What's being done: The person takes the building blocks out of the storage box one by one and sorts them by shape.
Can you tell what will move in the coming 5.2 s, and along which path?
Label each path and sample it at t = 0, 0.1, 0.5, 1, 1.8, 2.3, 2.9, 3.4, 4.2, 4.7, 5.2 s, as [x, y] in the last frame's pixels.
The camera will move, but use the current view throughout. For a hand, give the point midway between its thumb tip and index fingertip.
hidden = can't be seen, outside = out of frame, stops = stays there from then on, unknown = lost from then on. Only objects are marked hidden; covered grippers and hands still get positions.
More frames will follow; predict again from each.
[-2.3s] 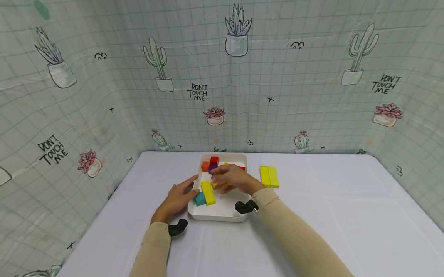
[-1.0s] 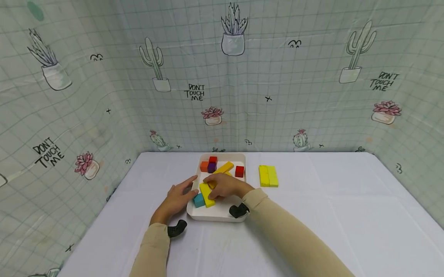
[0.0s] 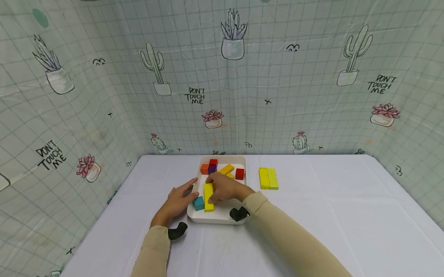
bright yellow long block: [209, 197] [209, 197] [210, 197] [212, 190] [224, 173] [230, 173] [239, 173] [246, 172] [258, 174] [264, 172] [272, 170]
right hand: [209, 191] [210, 191] [211, 190] [214, 181] [228, 165] [234, 164] [243, 163] [249, 162] [261, 165] [268, 162] [276, 161]

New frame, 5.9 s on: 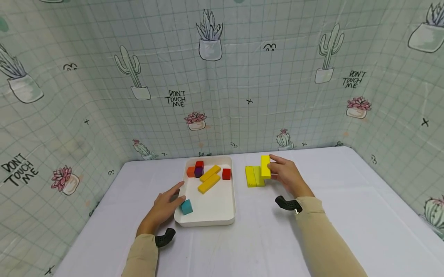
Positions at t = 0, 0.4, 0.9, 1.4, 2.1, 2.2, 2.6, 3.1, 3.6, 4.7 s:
bright yellow long block: [266, 167] [268, 171] [266, 173] [267, 174] stops
right hand: [270, 159] [271, 162] [268, 165] [268, 167] [269, 169] [269, 168] [266, 160] [243, 159] [220, 166] [212, 176]

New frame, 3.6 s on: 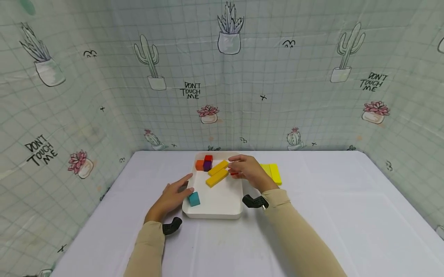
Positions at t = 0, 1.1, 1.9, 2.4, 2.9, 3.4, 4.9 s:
orange-yellow long block: [217, 178] [215, 181] [209, 193] [209, 193] [210, 193] [210, 191] [225, 176]
right hand: [230, 162] [222, 171] [217, 184] [218, 189] [219, 189] [220, 189] [226, 166]

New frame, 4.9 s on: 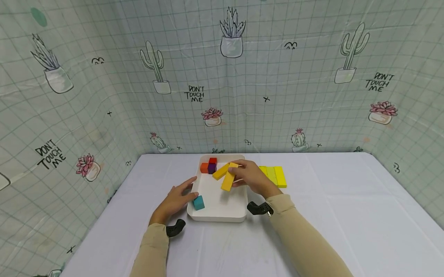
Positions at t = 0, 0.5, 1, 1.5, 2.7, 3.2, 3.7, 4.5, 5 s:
orange-yellow long block: [230, 177] [240, 174] [247, 172] [255, 172] [270, 164] [279, 160] [286, 161] [292, 168] [290, 172]
right hand: [230, 167] [242, 164] [247, 160] [257, 160] [273, 155] [282, 152] [290, 153] [295, 161] [293, 164]

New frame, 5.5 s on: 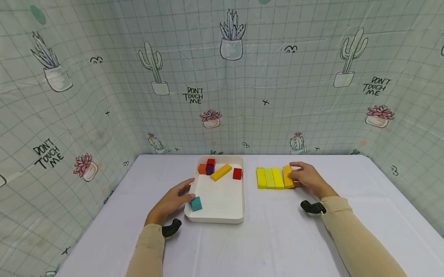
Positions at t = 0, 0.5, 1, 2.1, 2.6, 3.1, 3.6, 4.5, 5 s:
right hand: [289, 168] [288, 171] [288, 173] [267, 160] [243, 158] [232, 161] [230, 159] [225, 162] [223, 168]

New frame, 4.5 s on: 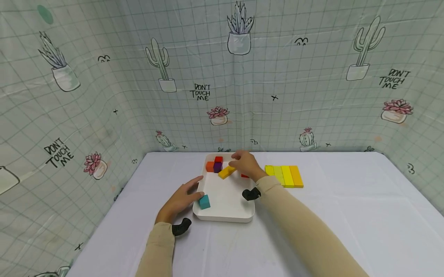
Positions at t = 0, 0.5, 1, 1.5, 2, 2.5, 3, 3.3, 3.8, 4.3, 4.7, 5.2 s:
orange-yellow long block: [228, 171] [227, 171] [227, 171] [227, 170] [229, 167] [230, 167] [233, 161] [235, 158] [239, 157] [244, 159] [247, 162] [250, 164]
right hand: [232, 160] [230, 166] [230, 168] [228, 166] [230, 164] [232, 161] [236, 155] [238, 151] [245, 148] [251, 150] [253, 153] [255, 155]

